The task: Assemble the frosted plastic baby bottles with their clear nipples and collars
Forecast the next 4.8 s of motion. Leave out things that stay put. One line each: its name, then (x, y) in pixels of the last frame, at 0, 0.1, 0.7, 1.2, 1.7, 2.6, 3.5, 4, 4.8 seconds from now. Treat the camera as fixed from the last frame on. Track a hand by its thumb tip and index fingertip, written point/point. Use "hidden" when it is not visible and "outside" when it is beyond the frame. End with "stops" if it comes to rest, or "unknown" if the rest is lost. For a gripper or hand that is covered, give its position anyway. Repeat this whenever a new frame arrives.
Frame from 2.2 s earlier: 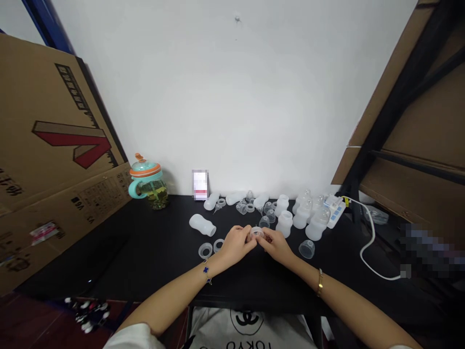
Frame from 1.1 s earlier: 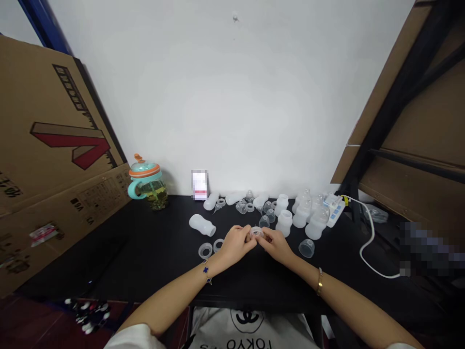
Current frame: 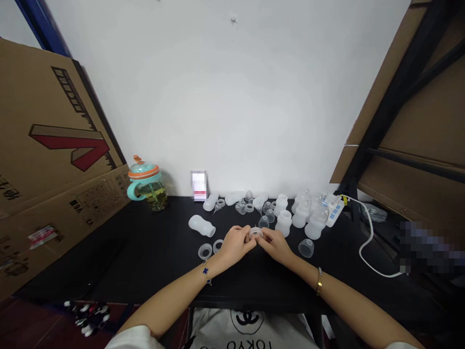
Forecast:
right hand: (256, 236)/(267, 244) (256, 236)/(267, 244) (256, 236)/(266, 244) (256, 236)/(267, 244) (256, 236)/(267, 244) (256, 236)/(266, 244) (256, 234)/(266, 244) (257, 234)/(266, 244) (254, 234)/(255, 235)

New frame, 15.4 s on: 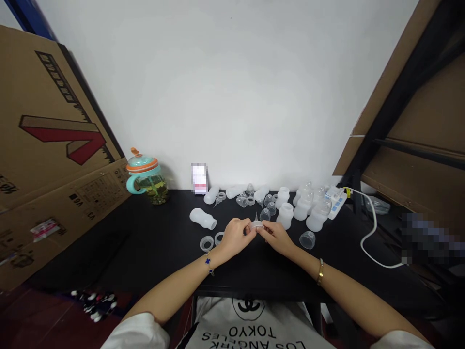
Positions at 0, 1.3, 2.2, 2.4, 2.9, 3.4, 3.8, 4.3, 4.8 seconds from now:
right hand: (257, 227)/(266, 237) (258, 228)/(265, 235) (258, 228)/(266, 235) (258, 228)/(266, 236) (256, 228)/(262, 236) (257, 227)/(257, 230) (257, 228)/(258, 233) (257, 228)/(261, 235) (257, 227)/(255, 223)

